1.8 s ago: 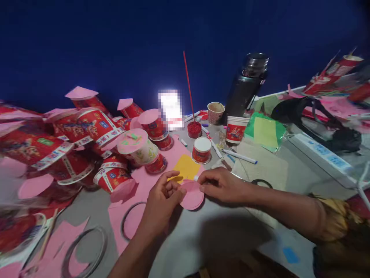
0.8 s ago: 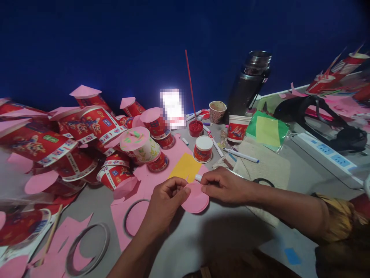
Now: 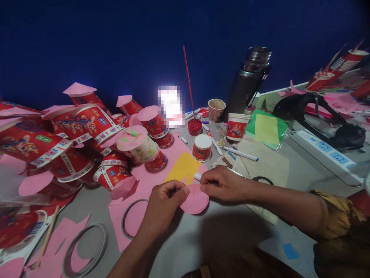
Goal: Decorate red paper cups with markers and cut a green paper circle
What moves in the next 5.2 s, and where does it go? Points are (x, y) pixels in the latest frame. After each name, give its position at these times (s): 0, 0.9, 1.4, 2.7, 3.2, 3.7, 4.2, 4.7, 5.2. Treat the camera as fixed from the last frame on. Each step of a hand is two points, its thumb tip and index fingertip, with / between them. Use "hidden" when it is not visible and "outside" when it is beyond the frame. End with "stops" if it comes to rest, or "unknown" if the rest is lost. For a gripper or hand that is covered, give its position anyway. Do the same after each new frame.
pink paper circle cone: (195, 199) (202, 204) (196, 198) (193, 197) (193, 198) (195, 196) (190, 188) (195, 189) (196, 191)
left hand: (191, 188)/(187, 197) (197, 192)/(196, 194) (194, 192)/(189, 201) (187, 185)/(186, 190) (188, 187)/(188, 193) (191, 190)/(192, 192) (176, 189)/(188, 182) (185, 193)/(196, 181) (192, 187)/(193, 176)
right hand: (201, 189)/(205, 195) (198, 189)/(201, 191) (201, 173)/(204, 181) (198, 187)/(211, 192) (198, 187)/(210, 193) (198, 188)/(212, 192) (196, 201)/(201, 188) (201, 183)/(202, 187) (198, 190)/(206, 195)

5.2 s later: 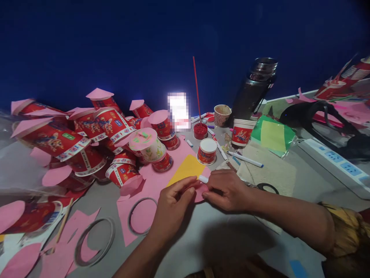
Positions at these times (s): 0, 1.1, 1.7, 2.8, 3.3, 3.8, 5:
pink paper circle cone: (199, 192) (187, 184) (194, 188) (194, 183) (195, 183) (198, 184) (195, 185)
left hand: (196, 189)/(197, 178) (188, 182)/(194, 181) (190, 186)/(194, 174) (192, 184)/(191, 172) (192, 190)/(186, 171) (198, 195)/(188, 171) (201, 202)/(188, 171)
right hand: (202, 191)/(210, 197) (198, 189)/(202, 187) (199, 186)/(203, 185) (199, 187)/(201, 182) (200, 182)/(202, 177) (201, 180)/(204, 178) (199, 183)/(204, 181)

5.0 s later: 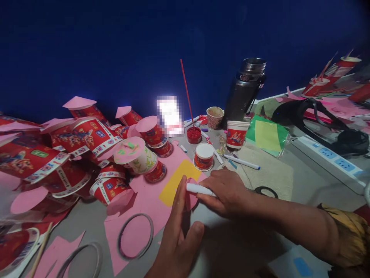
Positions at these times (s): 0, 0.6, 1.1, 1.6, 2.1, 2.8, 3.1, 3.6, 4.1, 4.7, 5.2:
pink paper circle cone: (191, 196) (191, 196) (192, 189) (191, 196) (192, 192) (192, 194) (192, 196) (192, 194) (185, 191) (182, 191) (188, 199)
white glue stick: (201, 190) (200, 190) (204, 184) (199, 189) (203, 185) (203, 186) (201, 190) (201, 189) (202, 175) (211, 171) (226, 144)
left hand: (198, 217)/(183, 181) (190, 209)/(184, 179) (198, 215)/(186, 181) (193, 214)/(185, 179) (194, 212)/(179, 177) (196, 209)/(185, 179) (191, 203)/(186, 182) (190, 196)/(189, 192) (183, 190)/(178, 203) (180, 188)/(175, 193) unknown
right hand: (196, 194)/(201, 190) (197, 195)/(199, 188) (199, 190)/(202, 183) (199, 196)/(200, 189) (197, 190)/(201, 186) (196, 191)/(201, 189) (196, 195)/(202, 191) (196, 194)/(202, 190) (202, 175)/(207, 184) (210, 176)/(209, 176) (224, 141)/(222, 146)

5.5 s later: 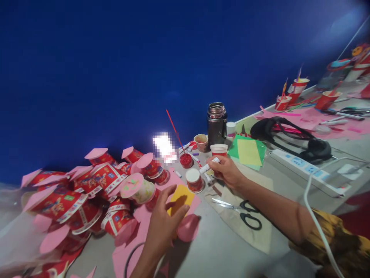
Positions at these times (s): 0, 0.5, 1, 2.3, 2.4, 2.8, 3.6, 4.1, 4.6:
white glue stick: (209, 165) (208, 169) (208, 179) (185, 196) (185, 197) (184, 188) (187, 184) (187, 189) (184, 190)
red paper cup with white base: (194, 181) (195, 182) (186, 201) (180, 223) (183, 223) (186, 224) (176, 220) (177, 222) (185, 229)
left hand: (186, 202)/(177, 188) (203, 188)/(198, 173) (189, 196)/(192, 192) (185, 229)/(185, 207) (189, 233)/(186, 207) (191, 238)/(186, 206) (182, 221)/(166, 203) (177, 220)/(179, 203) (185, 227)/(190, 208)
right hand: (206, 163)/(208, 165) (204, 170)/(205, 167) (206, 180)/(206, 178) (179, 201)/(183, 201) (179, 203)/(183, 202) (177, 189)/(183, 190) (179, 179)/(187, 185) (180, 189)/(185, 190) (176, 195)/(183, 194)

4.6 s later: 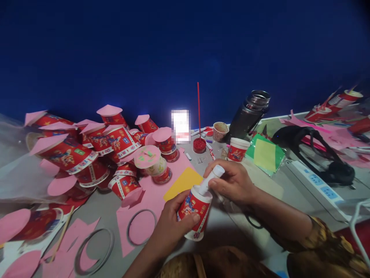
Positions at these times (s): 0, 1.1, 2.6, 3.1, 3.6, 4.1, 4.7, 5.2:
white glue stick: (212, 179) (210, 172) (212, 176) (214, 178) (214, 182) (217, 187) (210, 164) (203, 179)
red paper cup with white base: (195, 212) (193, 208) (198, 210) (196, 209) (193, 204) (195, 208) (171, 195) (172, 191)
left hand: (201, 212)/(200, 192) (202, 217)/(196, 190) (204, 222)/(202, 192) (204, 220)/(199, 191) (199, 210)/(194, 186) (202, 216)/(197, 189) (171, 195)/(170, 187) (175, 193)/(165, 178)
right hand: (206, 184)/(206, 181) (203, 169)/(208, 174) (204, 178)/(205, 178) (205, 179)/(210, 181) (205, 187)/(210, 188) (209, 195)/(214, 194) (212, 169)/(207, 164) (204, 182)/(200, 177)

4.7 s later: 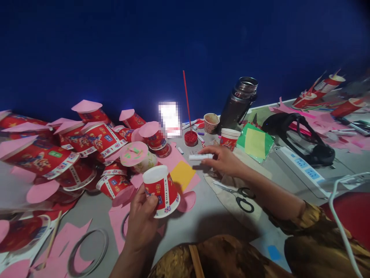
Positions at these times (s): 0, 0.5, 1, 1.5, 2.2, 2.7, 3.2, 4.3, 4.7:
pink paper circle cone: (187, 202) (187, 202) (186, 202) (193, 168) (184, 186) (180, 191) stops
white glue stick: (201, 157) (195, 172) (190, 175) (192, 177) hidden hidden hidden hidden hidden
red paper cup with white base: (161, 191) (163, 187) (163, 189) (173, 189) (182, 193) (180, 201) (181, 199) hidden hidden
left hand: (159, 191)/(160, 183) (166, 189)/(155, 175) (170, 188)/(157, 176) (179, 191)/(167, 176) (185, 200)/(174, 173) (182, 196)/(179, 178) (187, 197)/(178, 177) (176, 186)/(173, 197) (176, 186)/(173, 197)
right hand: (202, 161)/(198, 157) (197, 174)/(192, 170) (189, 199)/(191, 190) (200, 164)/(203, 167) (194, 179)/(192, 180) (189, 198)/(189, 190) (187, 199)/(181, 181) stops

